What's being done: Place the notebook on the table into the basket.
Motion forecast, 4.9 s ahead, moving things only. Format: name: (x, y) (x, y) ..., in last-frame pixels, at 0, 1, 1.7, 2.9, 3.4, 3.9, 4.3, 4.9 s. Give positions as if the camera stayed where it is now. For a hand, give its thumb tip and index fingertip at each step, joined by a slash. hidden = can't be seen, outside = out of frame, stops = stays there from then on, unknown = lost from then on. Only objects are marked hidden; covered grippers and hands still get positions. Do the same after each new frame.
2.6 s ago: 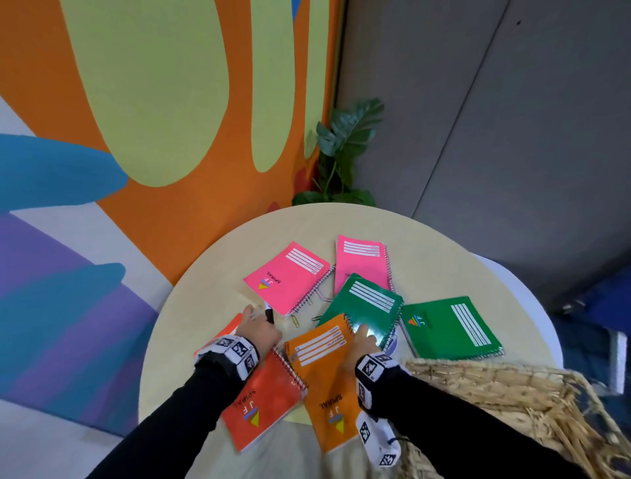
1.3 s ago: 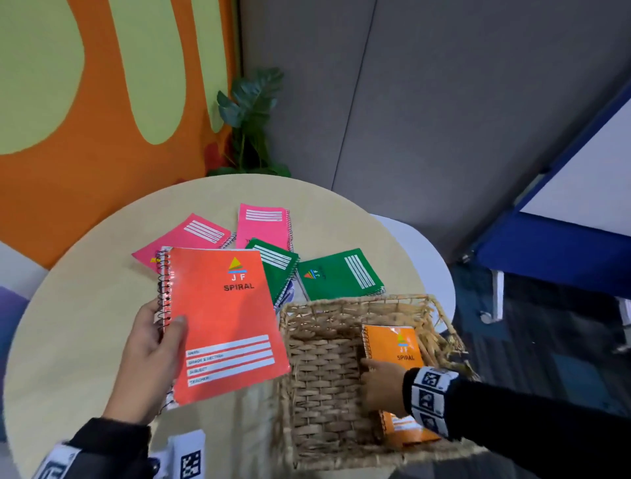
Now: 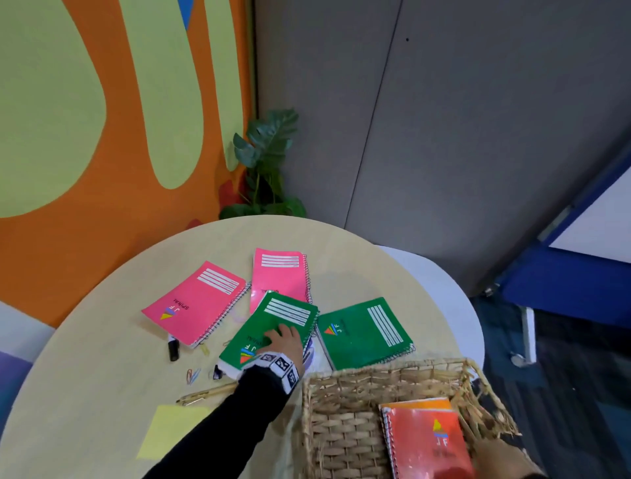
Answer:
red spiral notebook: (429, 449) hidden outside outside hidden hidden hidden hidden
green spiral notebook: (269, 333) (224, 337) (207, 365) (457, 451) (436, 448) (422, 411) stops
pink spiral notebook: (279, 276) (278, 281) (427, 373) (412, 395) stops
green spiral notebook: (364, 334) (364, 334) (364, 334) (364, 334) (364, 334) (364, 334) (364, 334) (352, 341)
pink spiral notebook: (195, 303) (195, 303) (195, 303) (195, 303) (195, 303) (192, 299) (187, 292) (158, 306)
left hand: (303, 357)/(282, 325) (180, 343)/(206, 330) (175, 372)/(189, 323) (408, 435)/(402, 396) (262, 358)/(260, 353) (225, 317)/(220, 315) (220, 290)/(219, 287) (135, 302)/(149, 287)
right hand: (469, 390)/(468, 361) (299, 293)/(300, 292) (441, 316)/(410, 326) (516, 376)/(460, 370) (458, 455)/(434, 403) (432, 396)/(440, 382) (350, 323)/(340, 303) (343, 342)/(330, 312)

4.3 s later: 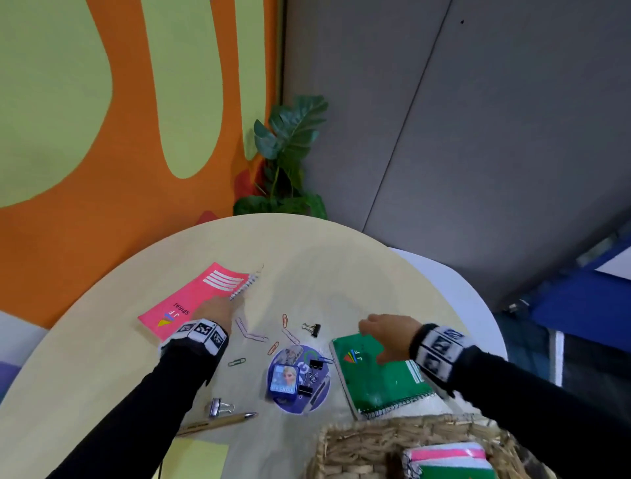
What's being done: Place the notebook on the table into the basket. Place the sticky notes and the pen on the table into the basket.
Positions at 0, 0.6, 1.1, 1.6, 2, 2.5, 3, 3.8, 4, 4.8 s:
green spiral notebook: (382, 373) (376, 377) (421, 344) outside outside outside outside hidden hidden hidden
pink spiral notebook: (195, 302) (154, 335) (153, 459) outside outside outside outside hidden hidden outside
yellow sticky note pad: (193, 461) (193, 461) (193, 461) (193, 461) (193, 461) (193, 461) (193, 461) outside outside outside
gold-colored pen: (215, 424) (215, 424) (215, 424) (215, 424) (215, 424) (215, 424) (215, 424) (193, 432) (194, 430) outside
left hand: (231, 305)/(231, 299) (126, 337)/(145, 318) (149, 467)/(160, 425) (169, 462)/(201, 418) outside outside (187, 469)/(193, 443) outside/(116, 469) outside/(108, 478) (164, 473)/(158, 459)
right hand: (377, 360)/(366, 332) (365, 378)/(352, 338) (419, 331)/(415, 310) outside outside/(486, 440) outside outside (209, 426)/(202, 415) (203, 421)/(207, 414) outside

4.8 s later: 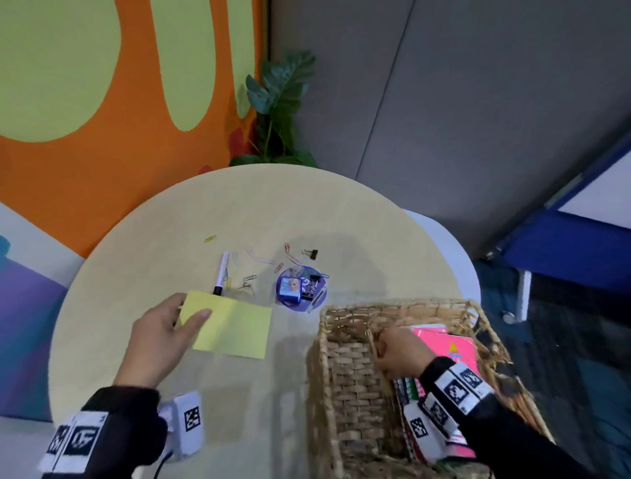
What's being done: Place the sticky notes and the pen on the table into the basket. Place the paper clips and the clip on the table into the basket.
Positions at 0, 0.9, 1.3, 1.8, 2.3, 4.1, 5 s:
yellow sticky note pad: (227, 325) (334, 392) (346, 380) stops
gold-colored pen: (373, 348) (376, 377) stops
white marker with black cap: (221, 274) (221, 274) (221, 274) (222, 273) (214, 264) (393, 401) hidden
small blue box with cartoon picture: (289, 288) (289, 288) (289, 288) (284, 290) (312, 255) hidden (358, 354)
black binder clip: (312, 254) (312, 254) (312, 254) (312, 254) (312, 254) (312, 254) (307, 233)
left hand: (214, 310)/(206, 309) (359, 346)/(366, 350) (291, 283)/(293, 280) (216, 291)/(204, 284) (211, 279)/(204, 282) (410, 364)/(405, 365) (246, 287)/(254, 278)
right hand: (379, 361)/(384, 362) (384, 363)/(387, 366) (361, 287)/(363, 291) (297, 309)/(297, 297) (313, 273)/(311, 248) (460, 384)/(460, 357) (301, 251)/(303, 239)

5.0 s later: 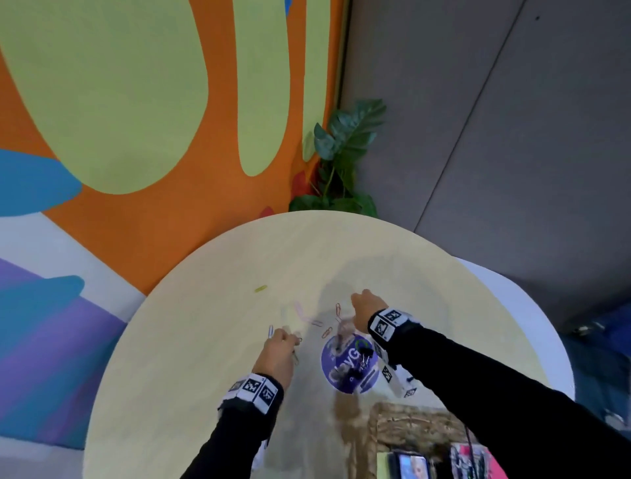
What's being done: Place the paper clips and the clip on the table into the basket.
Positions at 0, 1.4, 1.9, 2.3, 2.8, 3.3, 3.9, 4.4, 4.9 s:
black binder clip: (361, 296) outside outside outside outside outside outside hidden hidden
black binder clip: (294, 346) outside hidden hidden hidden hidden outside hidden hidden
black binder clip: (366, 351) (366, 351) (366, 351) (366, 351) (366, 351) (351, 343) (418, 393) hidden hidden
black binder clip: (356, 374) (356, 374) (356, 374) (356, 374) (356, 374) (352, 367) (353, 359) (420, 476) hidden
left hand: (288, 353)/(298, 342) outside outside unknown
right hand: (353, 318)/(356, 303) outside outside outside (416, 362)/(413, 361) (371, 356)/(356, 342) (426, 406)/(414, 389) outside outside

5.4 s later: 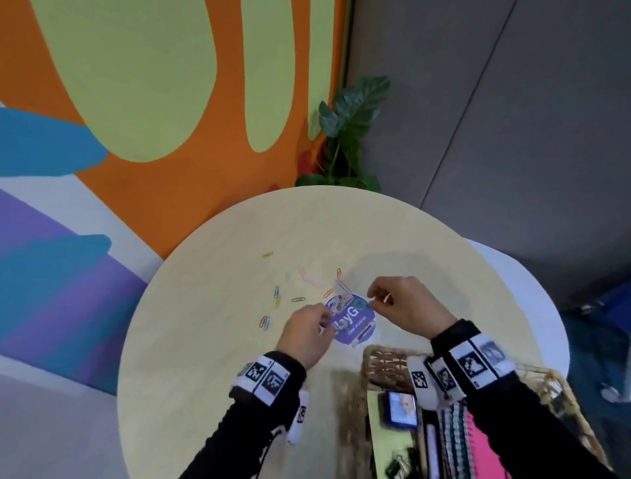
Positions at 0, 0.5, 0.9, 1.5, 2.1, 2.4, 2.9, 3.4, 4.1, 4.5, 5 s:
red paper clip: (262, 322) (261, 319) (263, 318) (255, 293) (301, 347) (329, 379) (387, 446) (387, 446) (387, 446) (387, 446) hidden
dark green paper clip: (298, 299) (296, 298) (297, 300) (379, 357) (387, 394) (391, 411) (396, 438) stops
light blue paper clip: (267, 323) (267, 323) (267, 323) (267, 323) (267, 323) (267, 323) (267, 323) (259, 308) (259, 308) (287, 302) hidden
dark blue paper clip: (276, 292) (276, 292) (276, 292) (276, 292) (276, 292) (276, 292) (276, 292) (276, 292) (288, 289) (378, 310) hidden
left hand: (332, 324)/(334, 320) (262, 316)/(256, 315) (261, 316)/(263, 320) (257, 291)/(255, 290) (393, 427)/(396, 428) (406, 438)/(405, 432) (347, 324)/(349, 321) (263, 318)/(264, 316) (262, 321)/(259, 312) (286, 308)/(286, 307) (394, 385)/(390, 382)
right hand: (372, 303)/(371, 301) (295, 298)/(299, 289) (300, 297)/(303, 295) (388, 362)/(380, 362) (405, 424)/(401, 420) (435, 418)/(425, 417) (394, 341)/(393, 339) (292, 282)/(275, 283) (290, 289)/(300, 286) (391, 315)/(381, 310) (403, 419)/(396, 407)

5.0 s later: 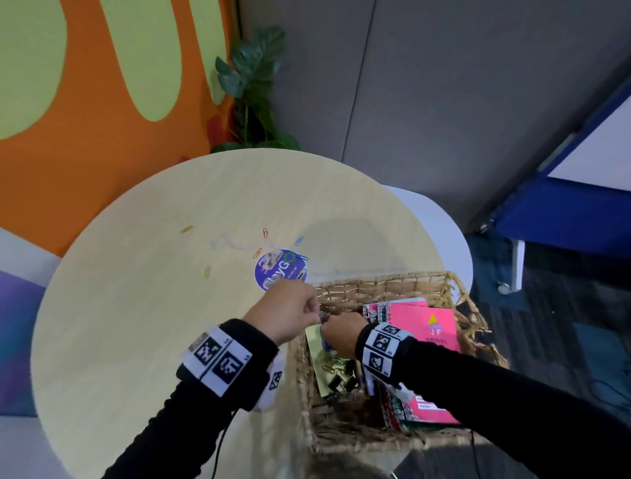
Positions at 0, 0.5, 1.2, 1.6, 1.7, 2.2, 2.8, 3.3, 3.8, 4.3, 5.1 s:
yellow paper clip: (207, 272) (207, 272) (205, 268) (204, 266) (208, 270) (199, 260) (278, 271) hidden hidden hidden hidden
pale purple paper clip: (240, 248) (240, 248) (240, 248) (237, 238) (235, 241) (245, 223) hidden hidden hidden hidden hidden
red paper clip: (265, 233) (265, 233) (265, 233) (265, 233) (265, 233) (265, 233) (265, 233) (265, 233) (265, 233) (265, 233) (271, 209)
left hand: (320, 311)/(316, 310) (343, 354)/(340, 347) (222, 271)/(223, 266) (208, 270)/(197, 268) (204, 270)/(199, 271) (202, 269)/(200, 267) (282, 275)/(284, 277) (342, 334)/(341, 336) (348, 297)/(346, 300) (258, 250)/(253, 247) (255, 247)/(251, 250)
right hand: (338, 342)/(333, 335) (365, 343)/(366, 342) (277, 228)/(276, 231) (232, 235)/(245, 238) (236, 238)/(245, 242) (251, 226)/(253, 223) (346, 344)/(346, 346) (361, 336)/(361, 327) (369, 300)/(371, 300) (277, 214)/(279, 214) (265, 204)/(270, 205)

